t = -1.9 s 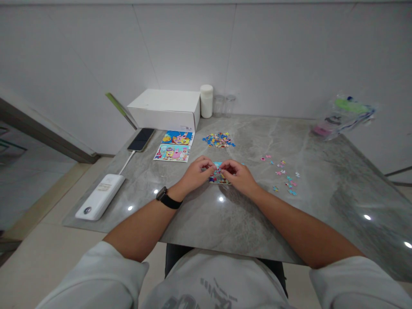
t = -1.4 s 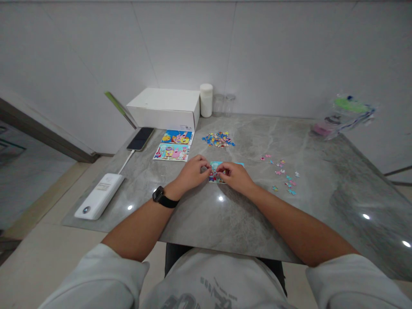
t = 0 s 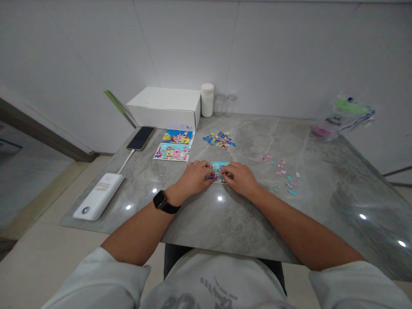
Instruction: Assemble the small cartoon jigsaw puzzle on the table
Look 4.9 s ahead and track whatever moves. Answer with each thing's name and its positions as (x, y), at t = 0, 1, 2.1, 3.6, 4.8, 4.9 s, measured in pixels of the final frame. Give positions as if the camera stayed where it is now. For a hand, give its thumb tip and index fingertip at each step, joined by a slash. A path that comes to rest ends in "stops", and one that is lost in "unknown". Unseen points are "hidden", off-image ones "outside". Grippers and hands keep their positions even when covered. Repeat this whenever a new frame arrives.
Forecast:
left hand: (212, 180)/(215, 176) (213, 181)/(215, 177) (212, 181)/(216, 179) (216, 173)/(216, 170) stops
right hand: (224, 175)/(221, 175) (220, 177)/(217, 177) (219, 179)/(218, 179) (286, 177)/(282, 176) (271, 185)/(269, 182) (270, 185)/(268, 183)

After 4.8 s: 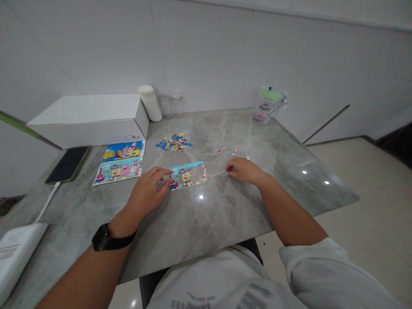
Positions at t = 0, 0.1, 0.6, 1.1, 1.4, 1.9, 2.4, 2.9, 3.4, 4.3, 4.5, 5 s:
small blue-green puzzle piece: (228, 175) (226, 175) (218, 172) (202, 157) (181, 149) (168, 171) (167, 172) (165, 175) (170, 178) (174, 180) hidden hidden
right hand: (229, 174)/(227, 172) (228, 174)/(226, 173) (221, 174)/(218, 171) (206, 158)/(206, 152) (187, 151)/(185, 147) (172, 178)/(177, 170) (174, 173)/(176, 167) (175, 175)/(173, 172) (182, 176)/(181, 176) stops

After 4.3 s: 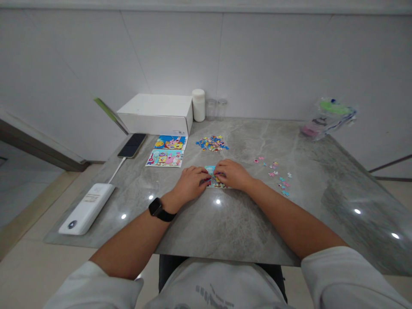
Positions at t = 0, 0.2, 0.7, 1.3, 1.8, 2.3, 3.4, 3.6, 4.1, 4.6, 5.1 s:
right hand: (217, 176)/(214, 176) (219, 175)/(215, 175) (219, 175)/(214, 176) (276, 159)/(268, 158) (286, 168)/(284, 167) (279, 174)/(276, 172) (284, 180)/(282, 179) (285, 176)/(285, 178) (284, 178)/(281, 177) (290, 171)/(287, 169) (291, 172)/(289, 171)

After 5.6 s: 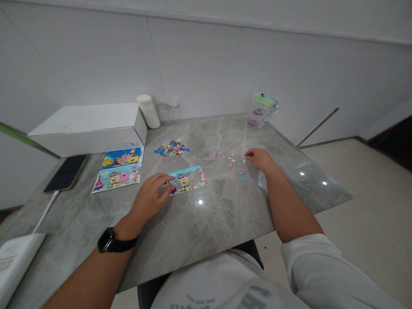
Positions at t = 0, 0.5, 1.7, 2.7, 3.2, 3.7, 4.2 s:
pink puzzle piece with dark red spot: (216, 154) (216, 154) (216, 154) (216, 154) (216, 158) (191, 152) (182, 153)
left hand: (172, 184)/(175, 180) (172, 185)/(175, 181) (172, 185)/(175, 180) (171, 184)/(174, 180) (167, 181)/(171, 177) (167, 152)/(169, 148) (180, 155)/(180, 159)
right hand: (248, 158)/(245, 157) (248, 162)/(245, 160) (246, 170)/(244, 170) (232, 165)/(230, 165) (218, 158)/(217, 158) (192, 154)/(192, 153) (182, 155)/(185, 152)

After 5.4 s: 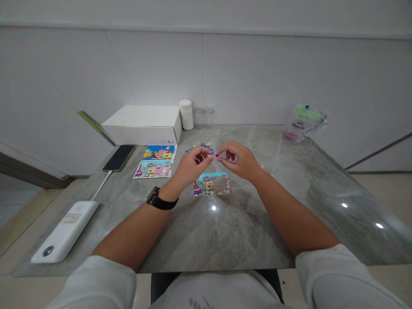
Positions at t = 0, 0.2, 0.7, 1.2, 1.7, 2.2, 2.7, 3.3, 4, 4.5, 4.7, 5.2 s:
pink puzzle piece with dark red spot: (216, 156) (217, 156) (217, 157) (215, 158) (222, 154) (219, 178) (216, 184) stops
left hand: (213, 157)/(212, 156) (215, 163)/(215, 153) (215, 163)/(215, 156) (214, 162)/(214, 157) (210, 163)/(211, 159) (209, 177)/(211, 177) (204, 181)/(213, 186) (207, 184)/(212, 188) (210, 180)/(214, 182) (208, 165)/(209, 165) stops
right hand: (218, 159)/(217, 156) (218, 159)/(218, 156) (217, 161)/(217, 158) (219, 162)/(217, 159) (224, 156)/(223, 154) (220, 180)/(219, 179) (219, 185)/(217, 185) (219, 186)/(217, 185) (230, 164)/(227, 165) (258, 145)/(257, 145) (259, 161)/(258, 159) (248, 163)/(248, 162)

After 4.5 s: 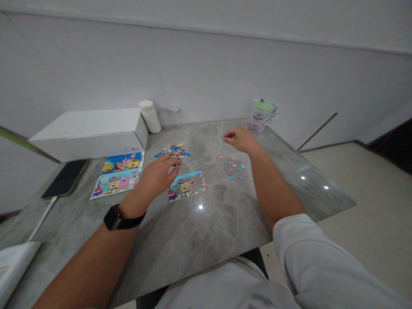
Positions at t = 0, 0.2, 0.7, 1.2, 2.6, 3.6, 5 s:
small pale pink puzzle piece: hidden hidden hidden hidden (233, 163) (187, 166) (189, 181)
left hand: (178, 167)/(180, 166) (179, 167)/(181, 167) (180, 168)/(182, 168) (180, 167)/(181, 167) (178, 167)/(181, 167) (187, 168)/(184, 173) (183, 183)/(187, 182)
right hand: (225, 139)/(224, 140) (229, 154)/(228, 153) (221, 158)/(221, 156) (231, 156)/(230, 155) (235, 164)/(233, 164) (189, 160)/(189, 157) (195, 179)/(192, 179)

